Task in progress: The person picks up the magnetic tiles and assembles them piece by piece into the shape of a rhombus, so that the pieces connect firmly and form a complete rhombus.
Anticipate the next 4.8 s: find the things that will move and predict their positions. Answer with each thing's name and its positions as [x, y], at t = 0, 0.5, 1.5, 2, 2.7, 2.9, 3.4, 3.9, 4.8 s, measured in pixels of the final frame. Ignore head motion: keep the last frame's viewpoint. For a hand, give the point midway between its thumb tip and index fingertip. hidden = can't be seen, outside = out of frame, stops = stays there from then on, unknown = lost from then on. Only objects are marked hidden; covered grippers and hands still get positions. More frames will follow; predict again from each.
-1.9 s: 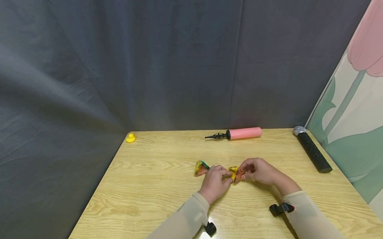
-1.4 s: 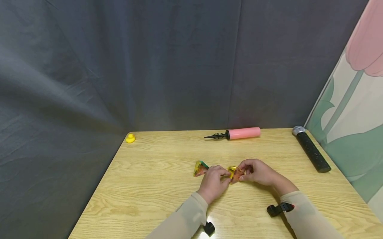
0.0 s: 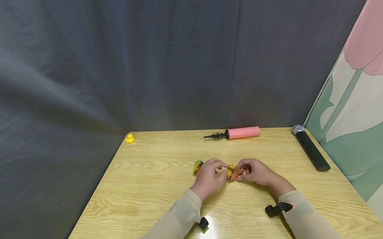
green, yellow and pink magnetic tile pyramid: [198, 167] [198, 167] [201, 167] [201, 167] [202, 167] [202, 168] [204, 170] [207, 170] [211, 171]
left hand: [232, 169] [215, 156] [200, 165] [202, 166] [204, 167] [204, 168] [206, 169] [209, 170] [212, 172]

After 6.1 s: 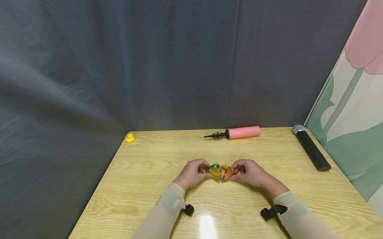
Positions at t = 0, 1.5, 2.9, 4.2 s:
right hand: [236, 175] [235, 173] [233, 171] [234, 167]

